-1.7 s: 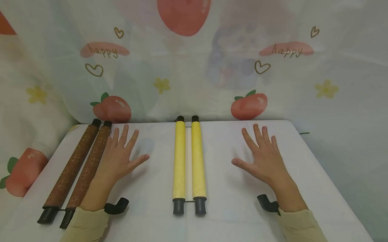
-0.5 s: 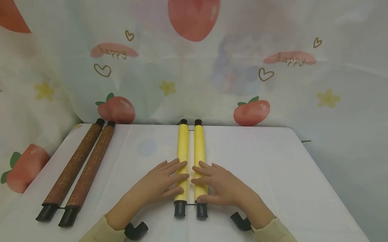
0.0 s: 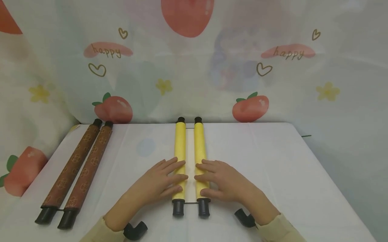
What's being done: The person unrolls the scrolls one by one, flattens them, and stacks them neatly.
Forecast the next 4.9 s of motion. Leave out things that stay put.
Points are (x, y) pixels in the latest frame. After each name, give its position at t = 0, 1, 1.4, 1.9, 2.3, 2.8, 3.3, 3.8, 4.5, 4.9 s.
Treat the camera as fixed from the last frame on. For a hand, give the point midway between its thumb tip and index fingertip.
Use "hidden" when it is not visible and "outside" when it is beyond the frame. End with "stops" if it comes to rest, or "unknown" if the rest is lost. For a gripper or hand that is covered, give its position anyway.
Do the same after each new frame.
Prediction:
left hand: (191, 184) (189, 181) (186, 181) (186, 182) (183, 183) (183, 183) (183, 183) (181, 184) (179, 182) (177, 181)
right hand: (204, 185) (207, 184) (208, 184) (210, 185) (213, 186) (214, 186) (214, 186) (217, 187) (219, 187) (220, 185)

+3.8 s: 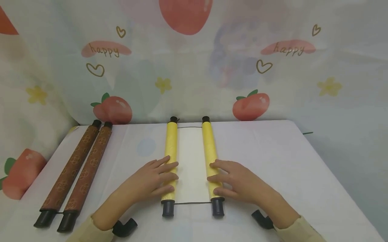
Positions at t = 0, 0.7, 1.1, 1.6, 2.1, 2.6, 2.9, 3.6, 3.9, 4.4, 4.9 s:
left hand: (182, 183) (180, 181) (178, 180) (176, 180) (175, 180) (175, 181) (173, 180) (171, 179) stops
right hand: (218, 186) (221, 186) (221, 184) (224, 183) (224, 182) (224, 182) (225, 183) (227, 180) stops

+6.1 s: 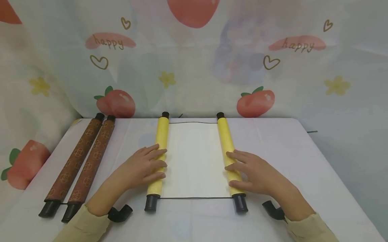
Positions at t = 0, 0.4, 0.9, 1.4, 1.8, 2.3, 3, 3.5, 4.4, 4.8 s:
left hand: (171, 172) (169, 170) (167, 169) (166, 170) (165, 169) (164, 170) (162, 170) (161, 170) (158, 169) (157, 169)
right hand: (236, 177) (238, 177) (239, 177) (238, 176) (240, 175) (242, 176) (243, 174) (244, 174) (247, 172) (248, 172)

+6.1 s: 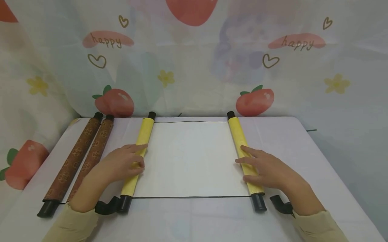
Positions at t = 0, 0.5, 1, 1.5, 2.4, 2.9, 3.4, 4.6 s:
left hand: (150, 170) (148, 169) (148, 168) (145, 169) (140, 168) (138, 167) (137, 167) (134, 167)
right hand: (248, 171) (249, 174) (250, 172) (250, 172) (255, 170) (255, 172) (256, 171) (264, 172)

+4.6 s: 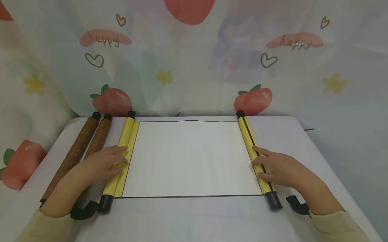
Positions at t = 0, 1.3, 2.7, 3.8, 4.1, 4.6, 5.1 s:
left hand: (132, 167) (131, 170) (89, 155) (81, 160) (82, 161) (84, 164) (87, 160)
right hand: (262, 171) (268, 173) (150, 153) (91, 159) (85, 159) (84, 162) (88, 160)

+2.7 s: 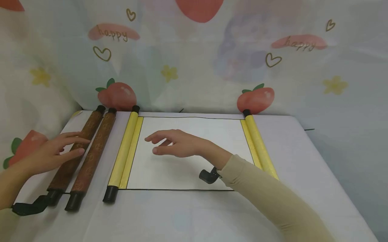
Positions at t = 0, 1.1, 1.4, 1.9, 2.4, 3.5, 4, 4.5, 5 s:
brown patterned scroll: (85, 155) (84, 154) (85, 154) (86, 153) (90, 147) (148, 136) (177, 135) (189, 134) (194, 134)
left hand: (95, 147) (86, 152) (88, 153) (90, 156) (94, 152) (151, 144) (178, 143) (190, 142) (193, 142)
right hand: (157, 146) (97, 151) (92, 151) (90, 154) (95, 152) (156, 143) (188, 143) (202, 143) (208, 143)

